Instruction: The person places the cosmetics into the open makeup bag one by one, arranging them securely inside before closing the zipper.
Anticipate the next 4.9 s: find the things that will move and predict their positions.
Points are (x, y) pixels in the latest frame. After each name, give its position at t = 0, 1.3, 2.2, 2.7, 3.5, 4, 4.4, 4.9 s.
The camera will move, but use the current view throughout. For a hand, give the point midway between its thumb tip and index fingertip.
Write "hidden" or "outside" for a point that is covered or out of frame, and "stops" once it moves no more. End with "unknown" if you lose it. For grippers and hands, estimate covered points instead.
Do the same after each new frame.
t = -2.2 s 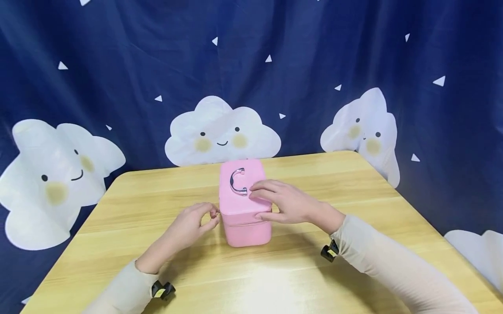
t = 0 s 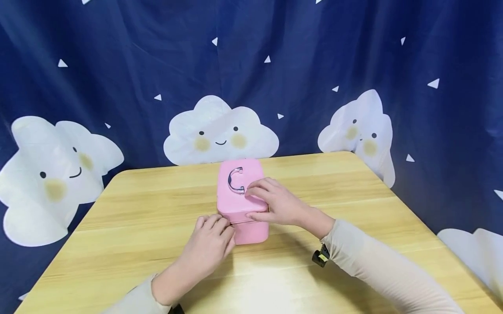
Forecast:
left hand: (230, 234) (214, 227) (203, 218) (199, 212) (192, 199) (192, 198) (192, 200) (192, 216)
right hand: (245, 207) (251, 210) (242, 213) (233, 212) (217, 204) (238, 201) (242, 199) (242, 198)

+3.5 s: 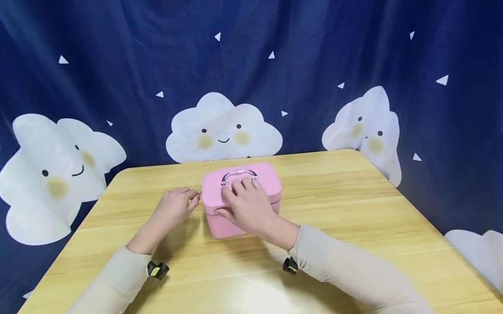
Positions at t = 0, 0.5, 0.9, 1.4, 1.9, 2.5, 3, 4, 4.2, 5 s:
pink makeup case with silver handle: (241, 200) (239, 200) (239, 199) (239, 200) (239, 200) (238, 199) (239, 200) (243, 205) (245, 207) (247, 209)
left hand: (195, 199) (195, 197) (195, 200) (195, 216) (203, 226) (230, 223) (228, 225) (209, 220) (208, 217) (205, 209)
right hand: (220, 204) (241, 201) (246, 199) (246, 198) (245, 198) (244, 199) (253, 198) (271, 212) (271, 214) (265, 219)

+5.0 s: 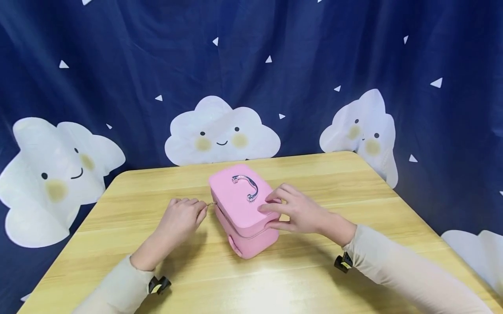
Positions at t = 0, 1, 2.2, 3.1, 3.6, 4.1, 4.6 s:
left hand: (203, 210) (201, 210) (206, 244) (228, 245) (228, 246) (220, 249) (211, 245)
right hand: (262, 220) (241, 221) (238, 220) (237, 220) (241, 216) (247, 189) (254, 196)

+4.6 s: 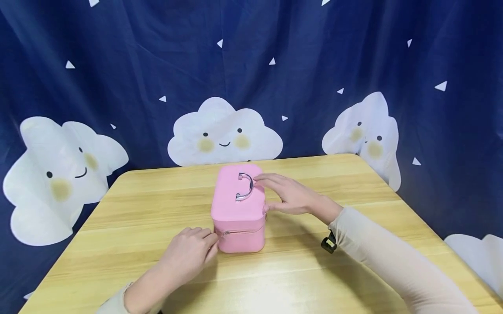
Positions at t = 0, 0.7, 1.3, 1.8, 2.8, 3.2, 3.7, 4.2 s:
left hand: (214, 246) (201, 232) (198, 228) (200, 226) (198, 218) (194, 211) (193, 213) (196, 223)
right hand: (257, 197) (263, 205) (261, 208) (260, 199) (252, 202) (247, 202) stops

